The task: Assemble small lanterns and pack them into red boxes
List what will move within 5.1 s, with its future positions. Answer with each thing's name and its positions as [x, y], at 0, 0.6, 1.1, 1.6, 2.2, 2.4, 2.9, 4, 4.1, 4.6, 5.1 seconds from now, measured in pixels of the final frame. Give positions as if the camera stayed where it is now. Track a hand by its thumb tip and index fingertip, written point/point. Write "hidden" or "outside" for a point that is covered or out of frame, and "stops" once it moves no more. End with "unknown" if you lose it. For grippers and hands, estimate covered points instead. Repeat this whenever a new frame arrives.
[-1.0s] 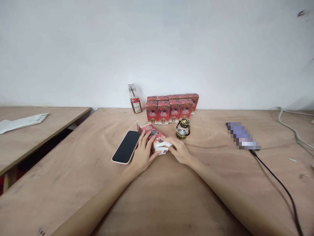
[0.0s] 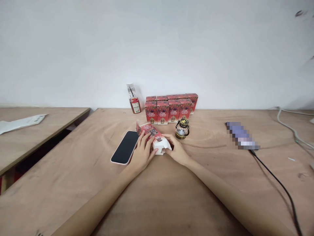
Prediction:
left hand: [156, 149]/[155, 137] [156, 149]/[156, 137] [158, 153]/[160, 143] [156, 152]/[159, 148] [158, 153]/[159, 148] [158, 153]/[159, 148] [158, 153]/[158, 147] [154, 149]/[156, 142] [154, 149]/[155, 143] [155, 157]/[158, 150] [148, 136]/[138, 120]
right hand: [164, 149]/[161, 136] [164, 146]/[161, 135] [166, 152]/[161, 138] [163, 154]/[160, 144] [160, 153]/[164, 150] [160, 152]/[165, 150] [161, 152]/[164, 149] [161, 151]/[161, 148] [160, 151]/[161, 149] [157, 160]/[156, 140] [159, 156]/[149, 155]

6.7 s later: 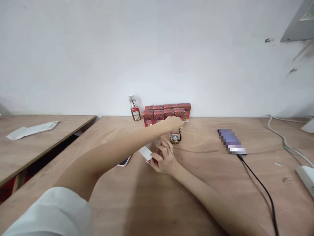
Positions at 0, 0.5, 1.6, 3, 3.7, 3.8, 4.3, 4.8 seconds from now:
small gold lantern: [176, 134] [179, 116] [153, 138] [153, 139] [153, 144] [153, 145] [152, 146] hidden
left hand: [177, 131]/[179, 129] [175, 110]/[176, 106] [151, 130]/[151, 132] [154, 132]/[149, 133] unknown
right hand: [152, 158]/[149, 156] [151, 156]/[146, 152] [152, 158]/[149, 152] [152, 157]/[149, 152] [153, 157]/[150, 153] [153, 157]/[150, 153] [153, 159]/[153, 153] [153, 159]/[152, 149]

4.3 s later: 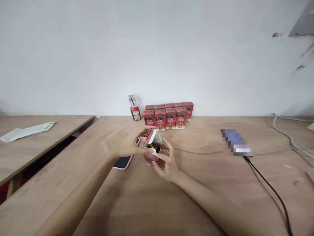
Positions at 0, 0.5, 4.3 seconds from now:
red lantern box: [154, 149] [153, 151] [191, 119]
left hand: [153, 151]/[158, 130] [145, 134]/[144, 128] [142, 120]/[143, 116]
right hand: [155, 161]/[156, 155] [155, 161]/[155, 151] [203, 116]/[195, 115]

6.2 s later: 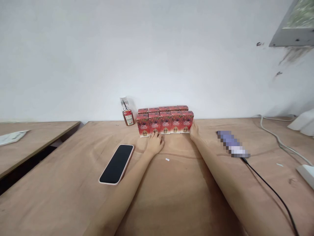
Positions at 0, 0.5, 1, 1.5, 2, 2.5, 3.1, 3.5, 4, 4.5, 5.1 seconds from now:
right hand: [191, 122]/[188, 123] [192, 122]/[188, 125] [193, 122]/[189, 124] [192, 123]/[188, 124] [193, 122]/[188, 124] [193, 122]/[188, 124] [193, 122]/[188, 124] [193, 122]/[189, 124] [193, 122]/[188, 124] [193, 122]/[188, 124] [195, 128]/[191, 127]

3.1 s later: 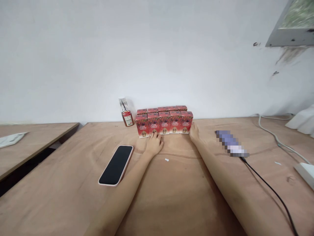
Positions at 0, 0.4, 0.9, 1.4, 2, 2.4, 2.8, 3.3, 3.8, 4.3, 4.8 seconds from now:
red lantern box: [142, 126] [142, 126] [142, 126] [142, 126] [142, 126] [142, 126] [142, 126] [142, 125] [138, 134] [161, 146] [164, 152]
left hand: [162, 141]/[161, 139] [161, 141]/[161, 139] [161, 141]/[161, 139] [161, 142]/[161, 139] [161, 141]/[161, 138] [160, 142]/[162, 138] [159, 142]/[161, 140] [150, 132]/[134, 125] [146, 138]/[137, 136] [146, 149]/[140, 140] [152, 152]/[150, 146]
right hand: [192, 122]/[188, 124] [192, 122]/[188, 124] [192, 122]/[188, 124] [192, 122]/[188, 124] [195, 128]/[191, 127] [183, 129]/[193, 127] [154, 188]/[151, 166] [192, 142]/[197, 132] [161, 160]/[168, 137] [170, 151]/[167, 138] [174, 142]/[173, 138]

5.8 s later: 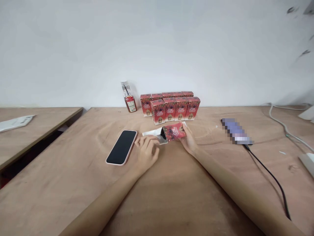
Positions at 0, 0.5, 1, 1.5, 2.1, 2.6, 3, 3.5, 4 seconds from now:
red lantern box: [174, 132] [169, 137] [170, 135] [184, 121] [180, 120] [185, 121] [184, 125] [185, 132] [180, 129]
small black lantern: hidden hidden [156, 137] [144, 111] [136, 123] [140, 119] [142, 121] stops
left hand: [155, 147]/[158, 144] [155, 140]/[157, 140] [151, 133]/[151, 135] [137, 90]/[130, 98] [133, 109]/[130, 112] [135, 108]/[136, 110] [147, 117]/[148, 116] [168, 138]/[166, 135] [172, 143]/[164, 129]
right hand: [184, 124]/[179, 122] [179, 127]/[175, 122] [178, 141]/[177, 123] [182, 135]/[187, 123] [181, 134]/[186, 121] [182, 132]/[186, 122] [181, 139]/[177, 130] [175, 144]/[169, 138] [180, 136]/[174, 129]

